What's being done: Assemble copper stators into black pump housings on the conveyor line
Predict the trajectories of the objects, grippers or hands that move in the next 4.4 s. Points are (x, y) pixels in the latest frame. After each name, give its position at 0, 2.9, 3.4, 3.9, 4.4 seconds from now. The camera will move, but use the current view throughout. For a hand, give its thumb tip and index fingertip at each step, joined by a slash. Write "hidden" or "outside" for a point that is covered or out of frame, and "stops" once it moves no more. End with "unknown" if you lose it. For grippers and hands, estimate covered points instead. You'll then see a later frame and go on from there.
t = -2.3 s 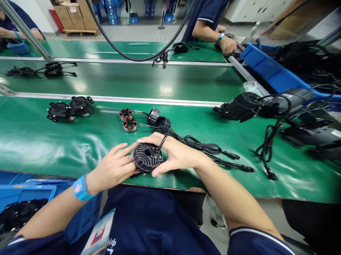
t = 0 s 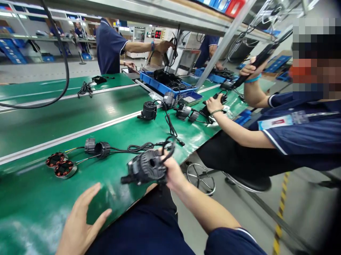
black pump housing: (137, 171) (165, 112) stops
black ribbed pump cap with cable: (153, 165) (167, 105) stops
black ribbed pump cap with cable: (102, 149) (102, 149) (102, 149) (102, 149) (100, 167)
right hand: (157, 158)/(154, 154) (171, 102)/(171, 106) (175, 105)/(170, 111) unknown

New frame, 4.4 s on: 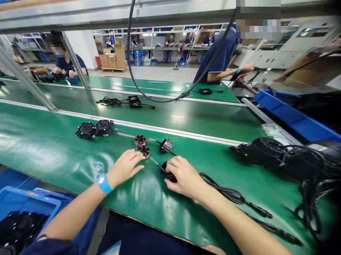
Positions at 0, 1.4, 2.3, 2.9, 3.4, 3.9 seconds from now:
copper-wound stator: (143, 152) (147, 161) (165, 182) (159, 180) (157, 186) (169, 192)
black ribbed pump cap with cable: (169, 171) (155, 213) stops
black pump housing: (104, 128) (106, 127) (148, 174) (149, 175) (149, 178) (161, 178)
left hand: (143, 167)/(145, 160) (127, 128)/(126, 123) (136, 171)/(136, 170) (140, 175)/(139, 174) (140, 175)/(139, 174) (143, 176)/(144, 176)
right hand: (167, 178)/(168, 174) (150, 166)/(151, 165) (157, 191)/(163, 167) (150, 192)/(161, 172) (147, 197)/(160, 177) (158, 195)/(163, 175)

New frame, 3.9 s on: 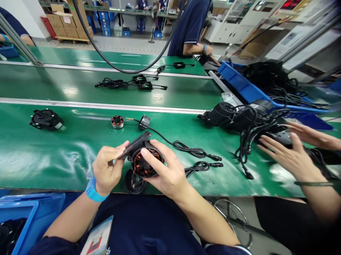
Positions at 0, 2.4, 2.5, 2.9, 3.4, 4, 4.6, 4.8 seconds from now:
copper-wound stator: (147, 162) (133, 161) hidden hidden hidden hidden hidden hidden
black ribbed pump cap with cable: (135, 182) (158, 140) (157, 142) (147, 152) (150, 157) (150, 160) (147, 163) (147, 159)
black pump housing: (140, 153) (139, 167) (139, 168) (139, 169) (138, 170) (154, 164) (151, 166) (152, 163)
left hand: (124, 156)/(123, 155) (137, 167)/(134, 164) unknown
right hand: (139, 168)/(141, 149) (144, 150)/(140, 129) (144, 152)/(138, 132) (138, 160)/(137, 134) (138, 168)/(134, 148) (145, 181)/(135, 143) (151, 178)/(156, 150) (164, 161)/(167, 148)

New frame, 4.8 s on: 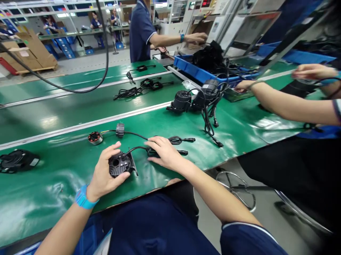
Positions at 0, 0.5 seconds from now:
left hand: (128, 171)/(120, 152) (130, 177)/(118, 162)
right hand: (148, 160)/(146, 147) (130, 156)/(130, 146)

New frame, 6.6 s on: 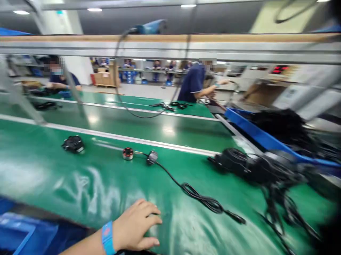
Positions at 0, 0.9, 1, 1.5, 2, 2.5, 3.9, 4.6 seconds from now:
black ribbed pump cap with cable: hidden hidden hidden hidden (163, 175) (152, 177) (145, 180) (148, 183)
black pump housing: hidden (170, 191) (151, 192) (149, 192) (149, 190) (147, 190) (151, 190) (152, 193)
left hand: (159, 248)/(161, 223) (157, 199)/(157, 162) (157, 207)/(162, 170) (152, 216)/(158, 174) (152, 201)/(148, 186) (152, 208)/(148, 174) (147, 192)/(154, 173) (148, 202)/(149, 177)

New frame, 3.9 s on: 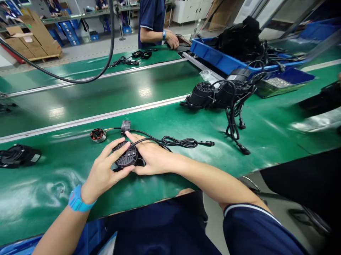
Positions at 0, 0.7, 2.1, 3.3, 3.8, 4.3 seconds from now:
black ribbed pump cap with cable: (124, 154) (129, 155) (164, 125) (162, 122) (171, 119) (175, 121)
black pump housing: (132, 161) (135, 163) (159, 119) (158, 117) (167, 113) (170, 113)
left hand: (129, 165)/(129, 144) (134, 172)/(125, 151) (159, 125)/(171, 126) (166, 129)/(148, 103) (172, 127)/(159, 97) (165, 191)/(175, 185)
right hand: (132, 170)/(124, 133) (140, 175)/(134, 143) (185, 122)/(181, 118) (173, 120)/(171, 116) (182, 122)/(182, 122) (171, 136)/(182, 141)

